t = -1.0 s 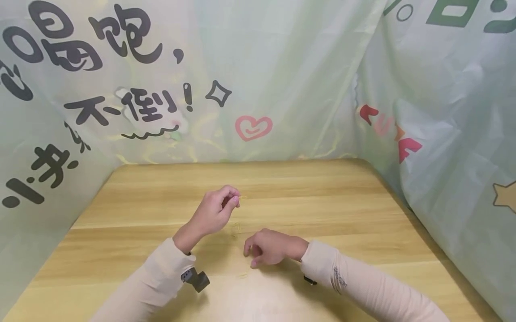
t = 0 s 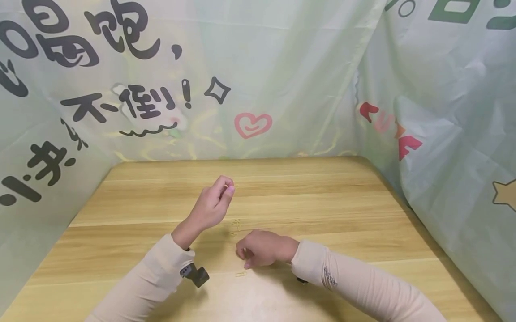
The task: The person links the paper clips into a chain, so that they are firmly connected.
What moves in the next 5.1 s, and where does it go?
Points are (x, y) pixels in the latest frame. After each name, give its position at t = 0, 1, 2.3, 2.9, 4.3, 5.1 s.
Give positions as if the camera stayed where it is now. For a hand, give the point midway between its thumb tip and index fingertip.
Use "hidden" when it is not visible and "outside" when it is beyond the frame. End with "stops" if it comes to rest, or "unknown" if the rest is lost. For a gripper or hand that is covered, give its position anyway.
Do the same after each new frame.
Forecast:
yellow paper clip chain: (227, 187) (234, 192) (244, 196) (245, 192) (242, 195) (243, 196)
yellow paper clip: hidden (257, 229) (254, 198) (259, 190) (259, 194) (266, 195)
left hand: (237, 190) (241, 191) (248, 195) (248, 196) stops
right hand: (249, 266) (260, 236) (263, 196) (265, 191) (263, 196) (273, 198)

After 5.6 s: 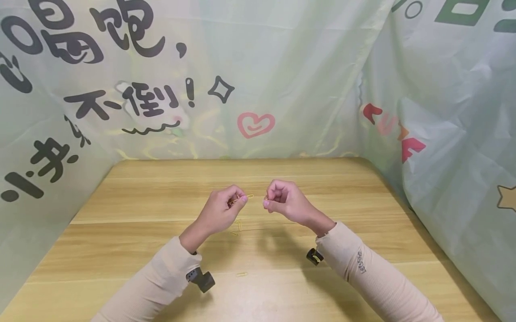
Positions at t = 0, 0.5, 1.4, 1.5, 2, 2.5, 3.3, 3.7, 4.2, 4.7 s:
right hand: (271, 204) (277, 211) (268, 203) (268, 201) (269, 200) (266, 197) (264, 197) (262, 196) (261, 199) (262, 201)

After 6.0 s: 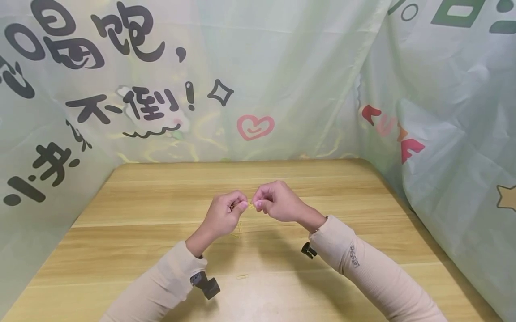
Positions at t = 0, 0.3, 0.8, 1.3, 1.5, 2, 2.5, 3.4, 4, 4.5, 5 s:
yellow paper clip chain: (248, 202) (247, 199) (248, 200) (248, 199) (247, 198) (247, 198) (246, 197) (244, 194) (244, 192) stops
yellow paper clip: (254, 204) (253, 199) (255, 200) (255, 198) (255, 197) (254, 198) (254, 194) (252, 193) (251, 191) stops
left hand: (251, 206) (250, 203) (252, 203) (252, 202) (251, 201) (251, 201) (250, 202) (247, 198) (247, 197) stops
right hand: (259, 206) (259, 200) (261, 199) (262, 198) (261, 197) (261, 198) (261, 194) (258, 193) (257, 192) (255, 193) (253, 190)

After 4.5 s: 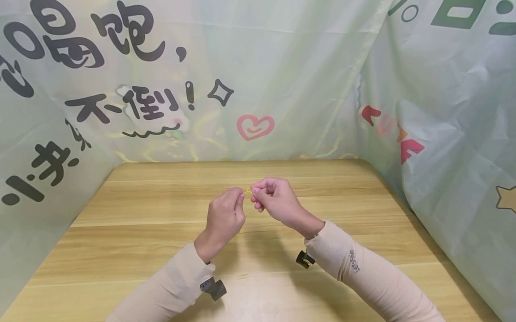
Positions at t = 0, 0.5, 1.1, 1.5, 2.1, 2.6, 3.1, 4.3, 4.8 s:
right hand: (255, 193) (253, 190) (255, 190) (255, 191) (254, 190) (259, 192) (266, 195) stops

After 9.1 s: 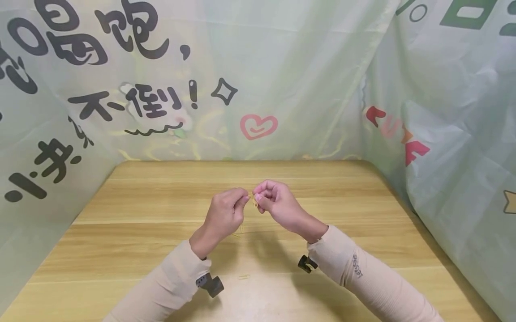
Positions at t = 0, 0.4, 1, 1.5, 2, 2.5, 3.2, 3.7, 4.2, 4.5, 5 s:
yellow paper clip chain: (249, 196) (250, 196) (248, 200) (246, 197) (230, 198) (232, 198) (235, 199) (226, 206) (224, 218) (229, 226) (243, 232)
yellow paper clip: (256, 201) (258, 195) (257, 198) (254, 197) (247, 194) (248, 193) (250, 195) (244, 200) (240, 211) (245, 220) (258, 227)
yellow paper clip: hidden hidden hidden hidden hidden hidden hidden hidden (266, 214) (288, 215) (282, 231)
left hand: (252, 200) (253, 200) (253, 202) (252, 201) (247, 198) (246, 198) (249, 199) (242, 207) (239, 219) (245, 226) (258, 234)
right hand: (258, 198) (265, 194) (265, 193) (263, 192) (251, 225) (246, 236) (258, 232) (256, 235) (270, 216) (291, 216) (288, 233)

